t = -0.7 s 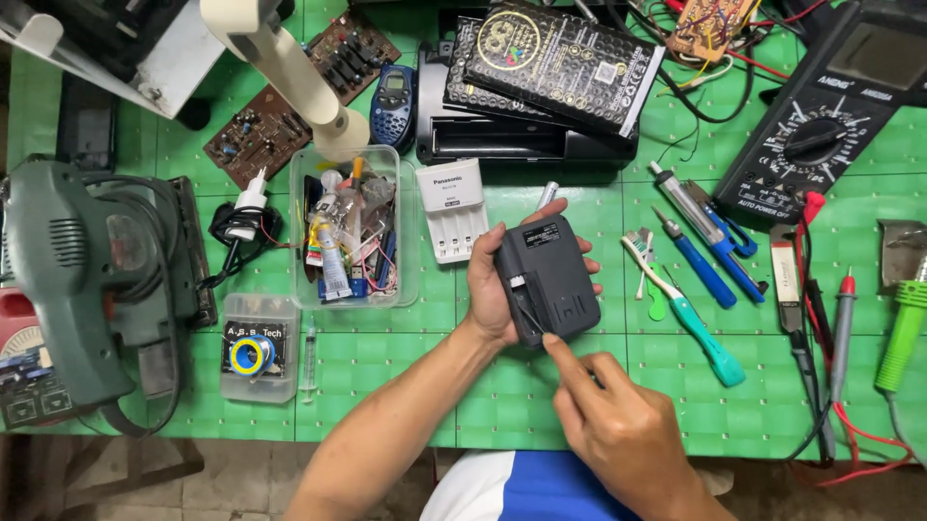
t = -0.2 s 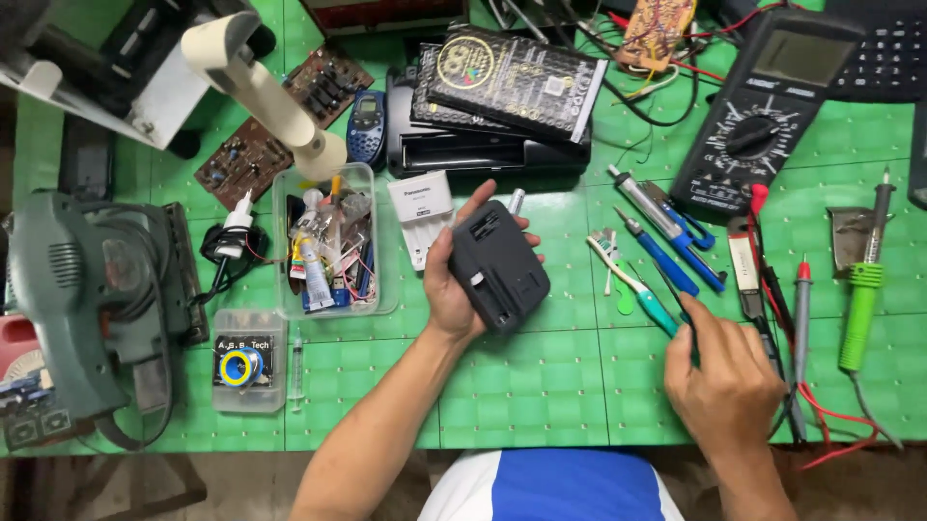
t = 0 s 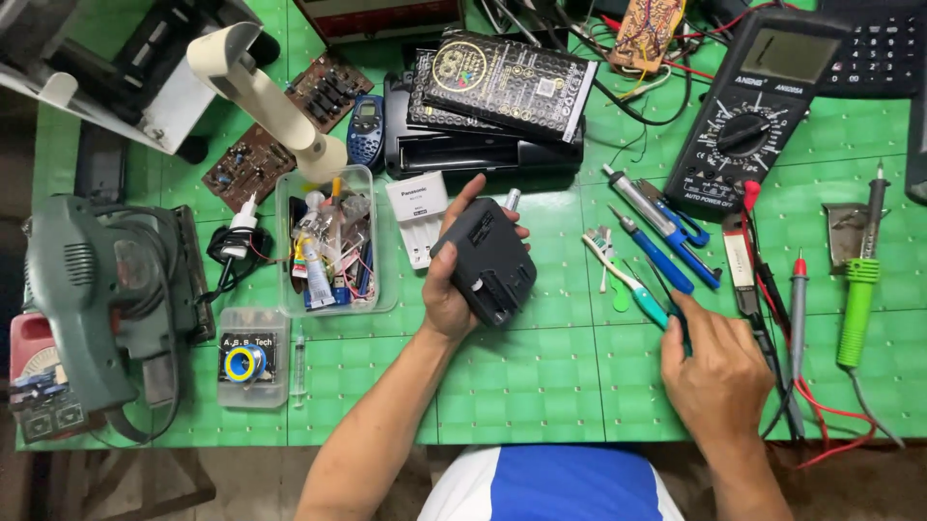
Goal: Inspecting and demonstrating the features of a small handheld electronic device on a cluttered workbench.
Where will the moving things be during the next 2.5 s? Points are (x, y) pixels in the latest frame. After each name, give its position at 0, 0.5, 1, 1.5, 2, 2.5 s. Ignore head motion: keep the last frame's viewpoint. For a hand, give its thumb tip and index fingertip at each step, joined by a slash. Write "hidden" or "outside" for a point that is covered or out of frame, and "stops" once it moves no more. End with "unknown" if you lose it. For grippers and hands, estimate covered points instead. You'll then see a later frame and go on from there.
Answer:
dark gray handheld electronic device: (485, 262) (504, 267) (510, 263) stops
left hand: (452, 248)/(480, 180) (497, 285)/(496, 190) (487, 267)/(499, 180) (502, 287)/(495, 185) (536, 314)/(505, 200) (505, 290)/(487, 196)
right hand: (680, 317)/(678, 293) (584, 368)/(578, 351) (512, 349)/(508, 294) (533, 321)/(517, 311) (530, 304)/(524, 310) (521, 316)/(507, 300)

